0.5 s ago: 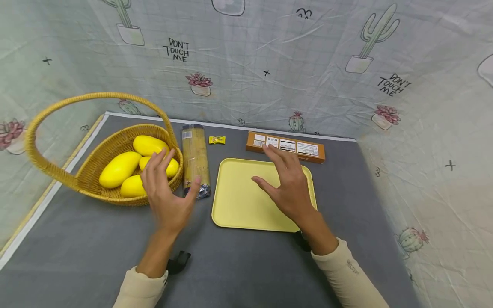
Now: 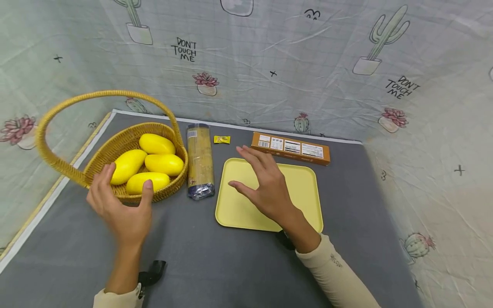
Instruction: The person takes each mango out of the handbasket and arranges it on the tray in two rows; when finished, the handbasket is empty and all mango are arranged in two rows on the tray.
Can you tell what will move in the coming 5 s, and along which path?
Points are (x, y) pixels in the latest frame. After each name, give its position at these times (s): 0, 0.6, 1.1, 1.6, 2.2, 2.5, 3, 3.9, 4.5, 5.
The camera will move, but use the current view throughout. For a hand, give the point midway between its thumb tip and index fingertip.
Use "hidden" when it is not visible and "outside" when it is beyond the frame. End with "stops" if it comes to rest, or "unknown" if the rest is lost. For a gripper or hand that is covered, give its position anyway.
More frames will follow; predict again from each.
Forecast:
yellow mango: (148, 182) (148, 182) (148, 182) (148, 182) (143, 182) (142, 183) (141, 181) (143, 168) (168, 159) (198, 157)
left hand: (128, 173) (106, 181) (110, 184) stops
right hand: (232, 168) (194, 176) (160, 179) (145, 178) (137, 182) (138, 183) (138, 179) (142, 165) (166, 156) (195, 154)

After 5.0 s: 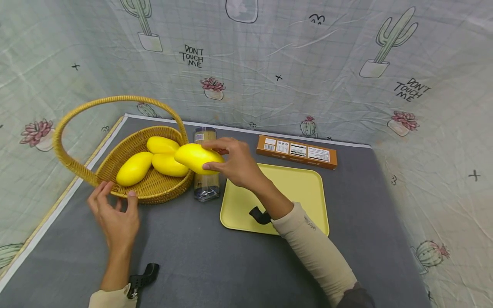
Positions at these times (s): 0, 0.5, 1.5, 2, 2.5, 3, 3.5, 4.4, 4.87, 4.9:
yellow mango: (199, 159) (224, 158) (247, 168) (242, 171) stops
right hand: (200, 156) (227, 156) (251, 164) (241, 156) (212, 153) (181, 158) (166, 163) (161, 168) stops

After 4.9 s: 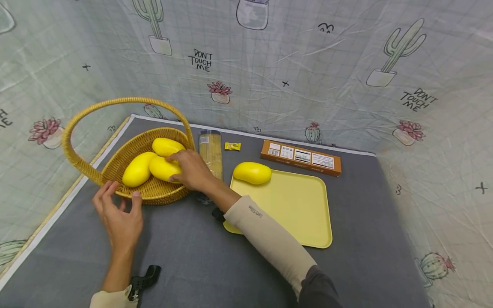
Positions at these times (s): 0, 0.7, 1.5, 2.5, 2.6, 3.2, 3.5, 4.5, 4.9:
yellow mango: (167, 170) (174, 163) (223, 166) (286, 175) (292, 177) (301, 181) stops
right hand: (164, 169) (174, 163) (224, 167) (289, 176) (295, 177) (303, 180) (287, 174) (194, 161) (167, 156)

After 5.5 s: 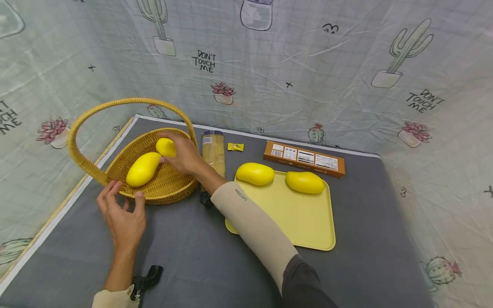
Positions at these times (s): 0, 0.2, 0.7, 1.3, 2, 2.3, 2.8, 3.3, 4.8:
yellow mango: (169, 148) (169, 147) (166, 156) (168, 160) (168, 158) (180, 161) (212, 177) (241, 193) (250, 200)
right hand: (156, 146) (158, 145) (162, 153) (162, 158) (164, 158) (176, 164) (209, 179) (238, 196) (166, 175)

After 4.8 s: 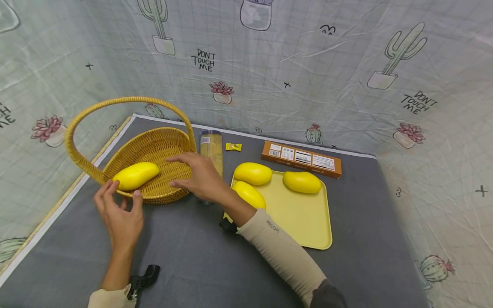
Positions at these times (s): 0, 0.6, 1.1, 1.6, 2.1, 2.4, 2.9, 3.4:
yellow mango: (136, 175) (134, 175) (133, 176) (142, 177) (156, 168) (178, 169) (243, 181) (289, 196)
right hand: (165, 173) (132, 171) (133, 174) (141, 174) (157, 167) (180, 169) (244, 183) (289, 197)

